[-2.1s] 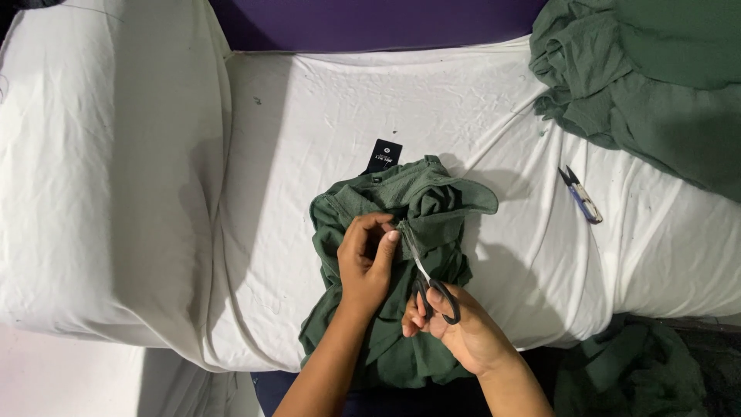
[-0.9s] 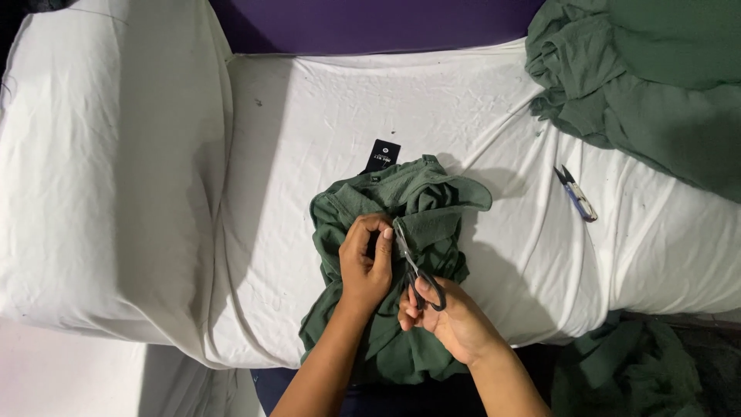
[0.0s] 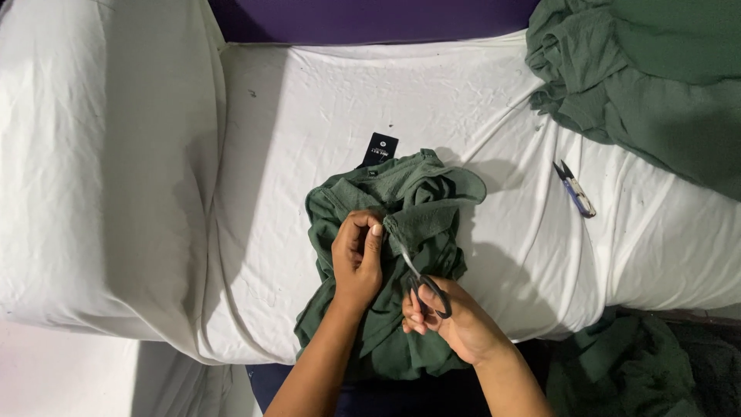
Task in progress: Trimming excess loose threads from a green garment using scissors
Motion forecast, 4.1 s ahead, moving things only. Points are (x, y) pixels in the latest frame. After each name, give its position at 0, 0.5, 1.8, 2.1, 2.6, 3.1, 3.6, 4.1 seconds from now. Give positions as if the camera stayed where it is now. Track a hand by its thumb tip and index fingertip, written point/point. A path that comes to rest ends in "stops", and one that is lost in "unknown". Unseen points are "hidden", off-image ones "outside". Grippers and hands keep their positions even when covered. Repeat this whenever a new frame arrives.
black-handled scissors: (417, 276) (406, 266) (444, 233) (454, 233) (426, 253) (437, 237) (429, 230) (430, 261)
left hand: (376, 225)/(381, 231) (376, 226)/(380, 230) (402, 226)/(402, 205) (406, 214)/(405, 220) (396, 216)/(390, 219) (402, 219)/(403, 213) (416, 237)/(413, 229) (399, 220)/(398, 224)
right hand: (419, 290)/(420, 314) (406, 283)/(414, 309) (429, 249)/(434, 257) (435, 250)/(440, 254) (414, 252)/(440, 261) (417, 244)/(440, 251) (410, 232)/(435, 236) (420, 280)/(425, 292)

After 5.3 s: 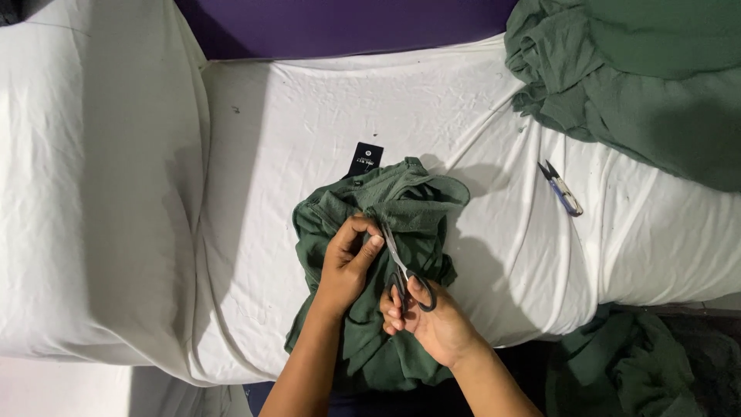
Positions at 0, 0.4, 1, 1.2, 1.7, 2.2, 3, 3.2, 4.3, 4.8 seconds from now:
black-handled scissors: (404, 270) (408, 277) (403, 282) (407, 281) (412, 280) (414, 278) (410, 289) (408, 288) (399, 285) (455, 258)
left hand: (379, 236)/(379, 238) (368, 231)/(370, 234) (385, 242)/(385, 239) (383, 241)/(385, 240) (380, 242)/(382, 245) (381, 242)/(382, 248) (366, 240)/(367, 242) (365, 242)/(370, 247) (371, 251)/(377, 257) (356, 284)/(373, 301)
right hand: (409, 279)/(399, 304) (418, 288)/(408, 313) (409, 297)/(404, 316) (414, 299)/(408, 318) (418, 293)/(410, 317) (425, 285)/(413, 317) (426, 300)/(415, 326) (421, 300)/(413, 329) (406, 294)/(397, 321) (434, 282)/(440, 274)

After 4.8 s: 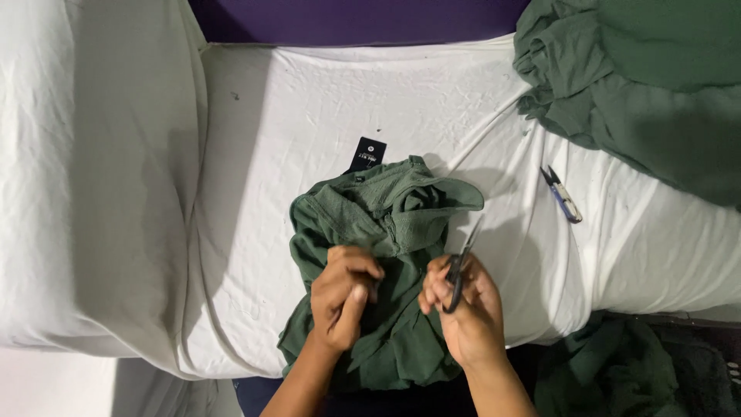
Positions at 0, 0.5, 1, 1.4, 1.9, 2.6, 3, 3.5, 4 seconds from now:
black-handled scissors: (460, 263) (422, 246) (441, 254) (411, 260) (441, 256) (449, 268) (413, 292) (403, 297) (400, 286)
left hand: (359, 286)/(374, 304) (393, 254)/(401, 224) (389, 254)/(396, 219) (396, 257)/(397, 211) (397, 256)/(391, 217) (391, 246)/(392, 249) (384, 244)/(385, 249) (382, 248)/(385, 251) (384, 251)/(387, 257)
right hand: (437, 286)/(442, 278) (408, 256)/(437, 259) (414, 248)/(447, 251) (391, 253)/(425, 260) (416, 254)/(449, 259) (418, 276)/(437, 270) (413, 310)/(405, 323) (404, 316)/(403, 339) (397, 299)/(400, 321)

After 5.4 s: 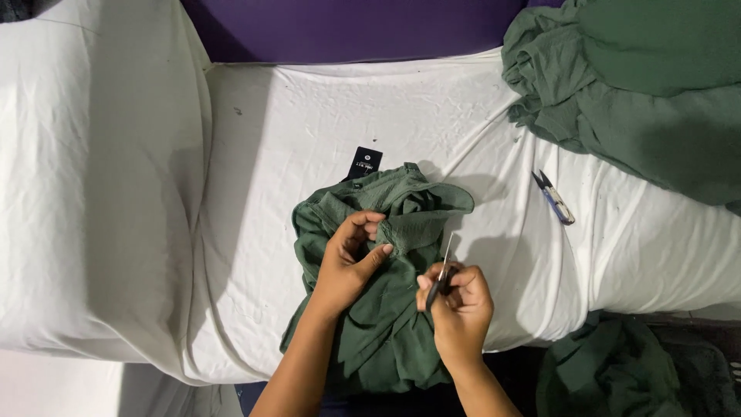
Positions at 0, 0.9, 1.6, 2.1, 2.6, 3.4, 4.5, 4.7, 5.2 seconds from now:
black-handled scissors: (441, 275) (433, 261) (418, 228) (431, 233) (419, 241) (411, 282) (423, 298) (420, 292) (407, 264)
left hand: (389, 246)/(383, 219) (369, 243)/(373, 226) (401, 236)/(394, 221) (397, 241)/(392, 243) (400, 243)/(402, 231) (386, 247)/(382, 244) (379, 252)/(381, 257) (377, 250)/(381, 259) (378, 249)/(378, 246)
right hand: (422, 283)/(448, 291) (414, 268)/(442, 273) (398, 238)/(420, 237) (408, 240)/(429, 240) (402, 242)/(425, 247) (403, 308)/(439, 302) (407, 316)/(444, 309) (408, 306)/(443, 307) (399, 288)/(436, 279)

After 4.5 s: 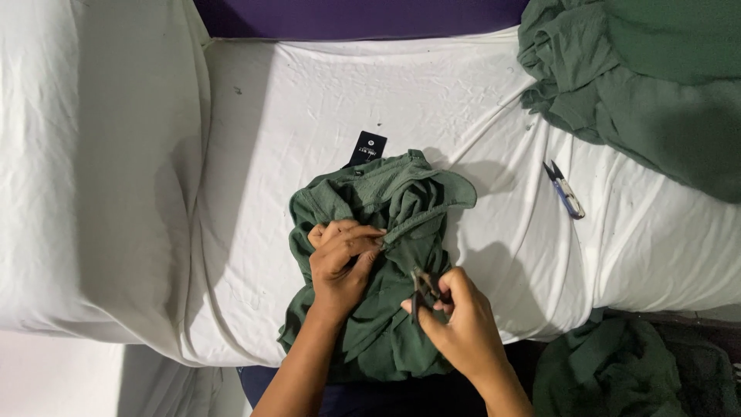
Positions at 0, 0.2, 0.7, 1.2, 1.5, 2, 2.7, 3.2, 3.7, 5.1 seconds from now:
black-handled scissors: (423, 291) (419, 285) (407, 255) (405, 267) (406, 266) (408, 270) (394, 228) (422, 208) (400, 257) (388, 250)
left hand: (378, 244)/(379, 249) (376, 242)/(380, 251) (377, 240)/(378, 237) (376, 240)/(379, 239) (376, 239)/(379, 239) (377, 239)/(380, 239) (380, 232)/(385, 217) (383, 237)/(387, 223) (375, 236)/(369, 237) (366, 226)/(360, 228)
right hand: (405, 308)/(443, 303) (406, 298)/(442, 301) (398, 280)/(436, 272) (405, 287)/(434, 281) (405, 288)/(437, 285) (404, 290)/(439, 284) (382, 235)/(413, 233) (398, 219)/(418, 220) (390, 282)/(421, 274) (377, 275)/(411, 278)

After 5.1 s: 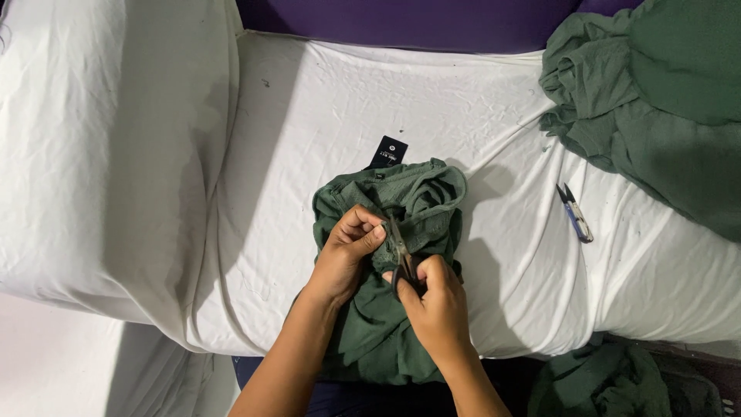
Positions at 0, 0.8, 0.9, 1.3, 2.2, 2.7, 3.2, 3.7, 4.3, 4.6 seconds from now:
black-handled scissors: (402, 255) (400, 260) (401, 260) (407, 262) (406, 261) (405, 262) (421, 262) (421, 253) (448, 244) (405, 252)
left hand: (385, 229)/(378, 231) (387, 231)/(384, 230) (387, 232)/(385, 229) (389, 233)/(388, 231) (390, 236)/(392, 235) (390, 237)/(391, 237) (389, 233)/(396, 224) (380, 231)/(382, 224) (379, 227)/(381, 220) (397, 254)/(391, 215)
right hand: (389, 279)/(422, 285) (387, 283)/(424, 285) (388, 284)/(423, 285) (397, 287)/(430, 293) (395, 287)/(430, 290) (392, 287)/(430, 287) (412, 280)/(434, 290) (411, 266)/(428, 271) (426, 253)/(451, 265) (402, 258)/(425, 261)

